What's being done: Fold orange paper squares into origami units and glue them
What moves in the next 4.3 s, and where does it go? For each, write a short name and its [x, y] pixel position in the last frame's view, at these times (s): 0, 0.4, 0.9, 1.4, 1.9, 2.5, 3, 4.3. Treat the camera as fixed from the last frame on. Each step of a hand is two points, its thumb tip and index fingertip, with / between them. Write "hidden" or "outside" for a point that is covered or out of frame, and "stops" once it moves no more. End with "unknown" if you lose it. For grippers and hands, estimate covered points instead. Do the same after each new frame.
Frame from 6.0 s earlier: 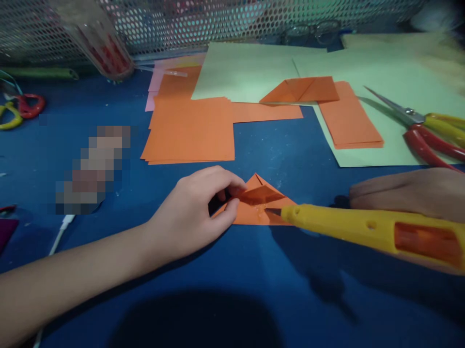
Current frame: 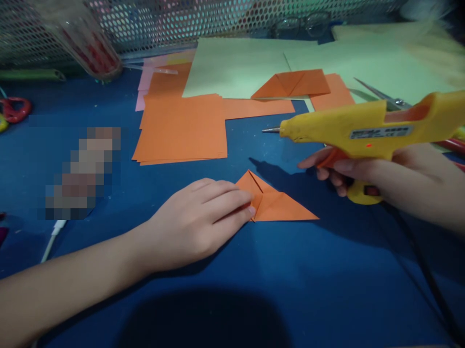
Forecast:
left hand: [250, 212]/[249, 213] [252, 211]/[238, 223] [258, 237]/[264, 206] [271, 256]/[270, 208] [261, 230]/[259, 201] [266, 250]/[256, 208] [264, 255]/[263, 214] [257, 252]/[280, 202]
right hand: [326, 165]/[318, 174] [322, 166]/[317, 175] [321, 163]/[312, 171] [325, 165]/[319, 173] [325, 167]/[314, 172] [320, 165]/[307, 168] [324, 167]/[309, 168] [324, 167]/[314, 174]

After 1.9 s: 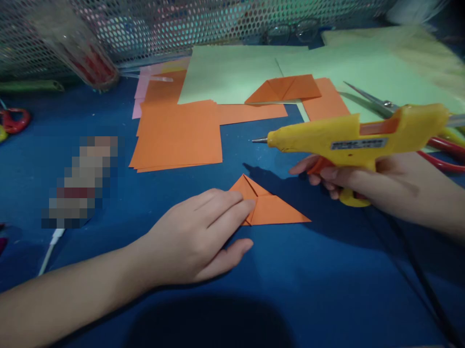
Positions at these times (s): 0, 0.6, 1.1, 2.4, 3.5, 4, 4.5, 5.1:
yellow hot glue gun: [350, 143] [349, 144] [349, 144] [349, 145] [345, 148] [345, 149] [341, 173] [349, 183]
triangular orange origami unit: [256, 204] [256, 204] [256, 204] [255, 204] [248, 213] [251, 235] [248, 233] [245, 237]
left hand: [253, 237]/[252, 207] [259, 257]/[250, 214] [257, 261]/[256, 220] [251, 258]/[272, 208] [241, 196]/[210, 219] [251, 207]/[203, 225] [235, 206]/[215, 211] [237, 217]/[218, 217]
right hand: [314, 173]/[305, 177] [310, 171]/[299, 173] [314, 173]/[300, 173] [313, 173]/[305, 180] [312, 174]/[300, 178] [311, 176]/[294, 178] [313, 200]/[299, 203] [318, 212]/[300, 210]

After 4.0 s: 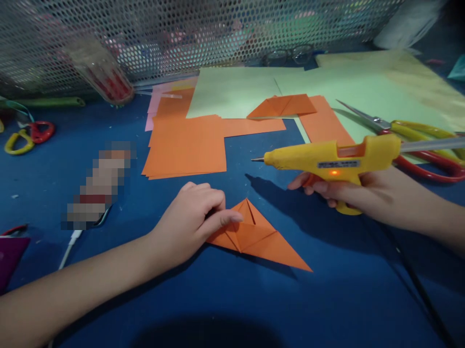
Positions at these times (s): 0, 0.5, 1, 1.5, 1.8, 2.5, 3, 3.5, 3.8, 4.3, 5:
yellow hot glue gun: [333, 162] [330, 183] [335, 191] [298, 208] [284, 216] [277, 231] [281, 251] [287, 249] [287, 248] [277, 240] [284, 244]
triangular orange origami unit: [254, 235] [251, 234] [248, 236] [253, 206] [253, 199] stops
left hand: [253, 210]/[211, 226] [239, 210]/[222, 214] [242, 219]/[225, 218] [258, 263]/[264, 252] [256, 262]/[266, 238] [316, 306]/[289, 239] [284, 294]/[292, 262] [286, 276]/[294, 275] [277, 276]/[276, 280] [268, 262]/[271, 260] [285, 273]/[279, 256]
right hand: [305, 184]/[291, 186] [307, 205]/[296, 209] [310, 216]/[296, 215] [308, 231]/[297, 210] [300, 230]/[288, 208] [302, 238]/[284, 220] [305, 226]/[299, 241] [290, 211]/[311, 241] [294, 210]/[318, 248] [288, 209]/[303, 253] [288, 204]/[322, 254]

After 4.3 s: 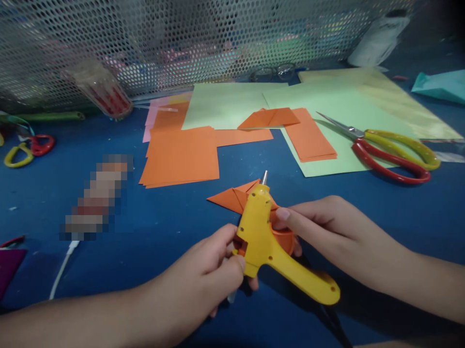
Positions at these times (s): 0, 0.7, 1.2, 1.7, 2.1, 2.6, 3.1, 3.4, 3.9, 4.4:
yellow hot glue gun: [262, 240] [267, 243] [271, 247] [269, 243] [266, 241] [264, 243] stops
left hand: [254, 259]/[258, 259] [267, 269]/[264, 255] [275, 274]/[267, 266] [279, 280]/[267, 244] [284, 277]/[268, 245] [286, 275]/[265, 264] [274, 275]/[261, 267] [273, 271]/[253, 266] [271, 272]/[254, 263] [272, 274]/[255, 268]
right hand: [268, 212]/[285, 251] [268, 207]/[300, 251] [276, 213]/[302, 243] [277, 212]/[303, 247] [286, 206]/[282, 208] [286, 205]/[274, 214] [290, 204]/[280, 216] [283, 202]/[279, 215] [282, 198]/[274, 203] [278, 201]/[276, 211]

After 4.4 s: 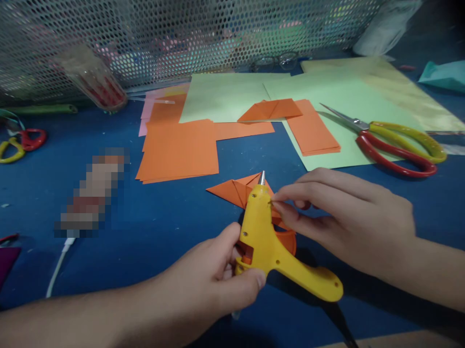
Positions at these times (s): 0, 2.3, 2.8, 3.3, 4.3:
yellow hot glue gun: [262, 240] hidden hidden [36, 168] [36, 168]
triangular orange origami unit: [243, 192] [324, 126] [320, 125] [323, 130] [323, 130]
orange paper square: [179, 150] [179, 150] [179, 150] [181, 150] [206, 163]
right hand: [281, 195]/[279, 206] [327, 137]/[341, 143] [309, 150]/[311, 127] [282, 174]/[279, 166] [287, 289]/[259, 288]

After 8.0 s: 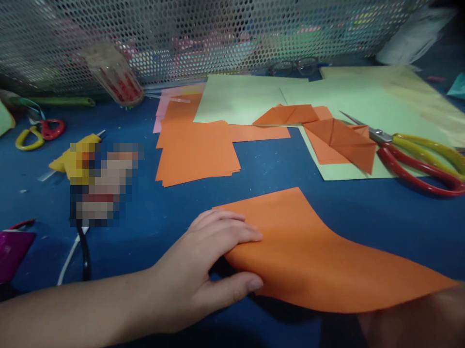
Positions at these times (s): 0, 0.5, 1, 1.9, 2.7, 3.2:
orange paper square: [305, 251] [303, 250] [274, 233] [274, 224] stops
left hand: [262, 283]/[262, 241] [261, 281]/[261, 240] outside/[267, 264] outside/[274, 256] [266, 336]/[271, 251] [257, 313]/[268, 249]

